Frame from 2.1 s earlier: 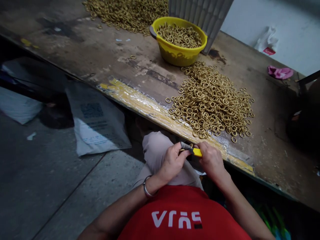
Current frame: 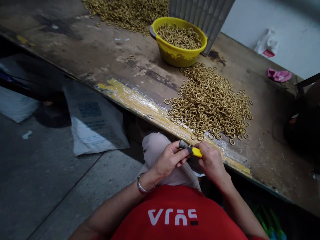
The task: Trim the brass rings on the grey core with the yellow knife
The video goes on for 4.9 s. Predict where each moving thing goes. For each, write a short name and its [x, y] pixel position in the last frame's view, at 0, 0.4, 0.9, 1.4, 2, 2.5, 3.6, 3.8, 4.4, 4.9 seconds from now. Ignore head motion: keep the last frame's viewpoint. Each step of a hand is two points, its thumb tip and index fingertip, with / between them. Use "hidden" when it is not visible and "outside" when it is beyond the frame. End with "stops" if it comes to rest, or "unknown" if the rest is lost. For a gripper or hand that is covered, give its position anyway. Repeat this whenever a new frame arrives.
yellow utility knife: [197, 152] [207, 138] [193, 141] [207, 147] [196, 156] [216, 142] [202, 142] [201, 143] [196, 154] [207, 143]
handful of brass rings: [180, 151] [196, 166] [174, 156] [179, 162] [177, 155] [183, 165] [180, 152] [179, 152] [179, 152] [180, 156]
brass ring: hidden hidden hidden [191, 151] [190, 149] [196, 163] hidden hidden hidden hidden
left hand: [191, 150]/[187, 153] [194, 166]/[189, 170] [182, 145]/[184, 149] [189, 154]/[189, 155] [191, 157]/[187, 157] [195, 169]/[191, 171] [189, 153]/[186, 155] [190, 153]/[187, 153] [189, 153]/[185, 153] [194, 158]/[187, 159]
right hand: [199, 151]/[194, 152] [212, 143]/[208, 142] [199, 143]/[194, 142] [194, 147]/[193, 151] [198, 154]/[194, 154] [216, 144]/[211, 142] [190, 142]/[194, 144] [190, 142]/[192, 146] [200, 155]/[193, 152] [208, 143]/[205, 140]

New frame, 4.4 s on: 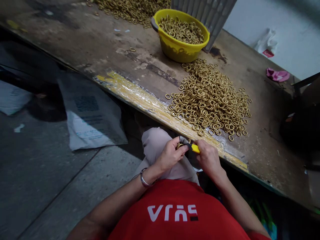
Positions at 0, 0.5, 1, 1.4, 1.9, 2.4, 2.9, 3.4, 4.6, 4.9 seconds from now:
yellow utility knife: [195, 149] [206, 138] [211, 141] [203, 148] [199, 148] [212, 134] [207, 141] [197, 150] [209, 140] [209, 142]
handful of brass rings: [179, 146] [181, 149] [179, 154] [179, 156] [181, 146] [182, 147] [177, 158] [178, 155] hidden hidden
left hand: [190, 146]/[185, 147] [195, 151]/[188, 152] [191, 142]/[189, 143] [193, 147]/[191, 148] [192, 147]/[190, 149] [193, 149]/[188, 148] [190, 147]/[190, 146] [191, 146]/[188, 150] [194, 143]/[193, 142] [194, 148]/[194, 150]
right hand: [199, 150]/[193, 147] [208, 139]/[204, 135] [198, 141]/[197, 141] [194, 146]/[193, 150] [202, 145]/[198, 144] [212, 134]/[211, 135] [195, 141]/[194, 144] [197, 149]/[191, 149] [198, 140]/[199, 145] [197, 141]/[196, 146]

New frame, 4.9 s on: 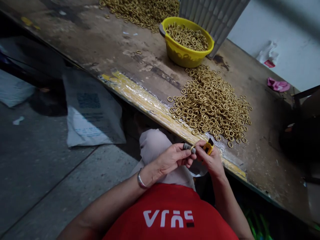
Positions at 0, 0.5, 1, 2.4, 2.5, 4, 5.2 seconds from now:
yellow utility knife: [208, 147] [196, 154] [195, 140] [190, 150] [191, 150] [201, 145] [196, 138]
brass ring: [193, 148] [191, 147] [186, 150] hidden hidden hidden hidden
brass ring: hidden hidden hidden hidden hidden [185, 144] [185, 162]
left hand: [194, 153]/[193, 154] [189, 151]/[185, 156] [189, 154]/[183, 157] [185, 146]/[184, 148] [185, 146]/[183, 148] [182, 147]/[181, 148] [183, 165]/[179, 168]
right hand: [197, 146]/[195, 151] [198, 149]/[195, 150] [202, 141]/[196, 136] [194, 153]/[188, 148] [194, 153]/[188, 148] [188, 145]/[187, 145] [202, 144]/[197, 142]

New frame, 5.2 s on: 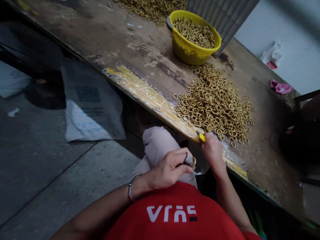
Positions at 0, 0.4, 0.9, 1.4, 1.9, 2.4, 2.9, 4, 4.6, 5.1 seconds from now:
yellow utility knife: [202, 137] [190, 127] [206, 137] [198, 147] [192, 146] [186, 122] [202, 132] [198, 132] [189, 119] [193, 131]
handful of brass rings: hidden [173, 153] [175, 154] [177, 152] [173, 146] [170, 144] [171, 144] [177, 160] [169, 143] [169, 140]
brass ring: hidden hidden [189, 138] [188, 142] [186, 140] [177, 141] hidden hidden hidden hidden
brass ring: hidden hidden hidden hidden hidden hidden [184, 134] [192, 158] hidden hidden
left hand: [192, 164]/[188, 167] [181, 143]/[179, 144] [186, 142]/[185, 143] [192, 147]/[187, 150] [185, 144]/[180, 149] [178, 142]/[173, 148] [179, 133]/[178, 137] [191, 163]/[186, 165] [174, 133]/[174, 138] [182, 138]/[178, 139]
right hand: [207, 144]/[202, 141] [192, 128]/[191, 126] [193, 136]/[192, 139] [192, 146]/[189, 147] [193, 145]/[188, 144] [190, 124]/[188, 122] [190, 130]/[190, 139] [202, 136]/[197, 133] [181, 121]/[182, 124] [183, 131]/[186, 138]

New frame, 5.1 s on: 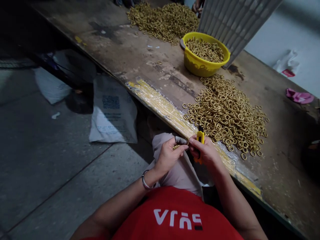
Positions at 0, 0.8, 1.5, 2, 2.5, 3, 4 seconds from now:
yellow utility knife: [200, 139] [206, 145] [206, 138] [183, 118] [205, 137] [209, 153] [201, 138]
handful of brass rings: [177, 147] [191, 144] [187, 151] [169, 147] [179, 153] [185, 154] [184, 156]
brass ring: hidden hidden hidden hidden [192, 143] [196, 149] [194, 150]
left hand: [188, 145]/[185, 147] [203, 141]/[197, 144] [196, 154]/[192, 156] [176, 137]/[178, 142] [191, 144]/[188, 145] [199, 153]/[195, 153] [195, 153]/[190, 153]
right hand: [190, 139]/[192, 146] [207, 147]/[202, 142] [209, 141]/[204, 138] [188, 121]/[187, 121] [193, 141]/[194, 145] [202, 151]/[197, 150] [207, 141]/[203, 138]

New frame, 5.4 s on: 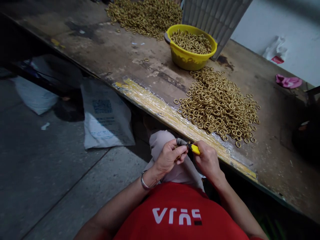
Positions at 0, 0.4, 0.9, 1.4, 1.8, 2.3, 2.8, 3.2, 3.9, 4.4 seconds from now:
yellow utility knife: [195, 149] [197, 153] [214, 133] [217, 129] [214, 134] [215, 134] [213, 134] [211, 135] [208, 140] [204, 137]
left hand: [188, 147]/[185, 149] [188, 153]/[185, 153] [202, 170]/[201, 162] [197, 154]/[198, 154] [199, 140]/[196, 140] [200, 138]/[198, 138] [199, 135]/[196, 133] [197, 135]/[195, 136] [196, 135]/[194, 138] [195, 132]/[192, 136]
right hand: [198, 150]/[192, 148] [197, 148]/[193, 148] [214, 134]/[211, 131] [214, 129]/[214, 131] [205, 131]/[206, 137] [206, 130]/[207, 137] [202, 131]/[201, 137] [200, 133]/[201, 139] [200, 136]/[199, 138] [193, 136]/[196, 141]

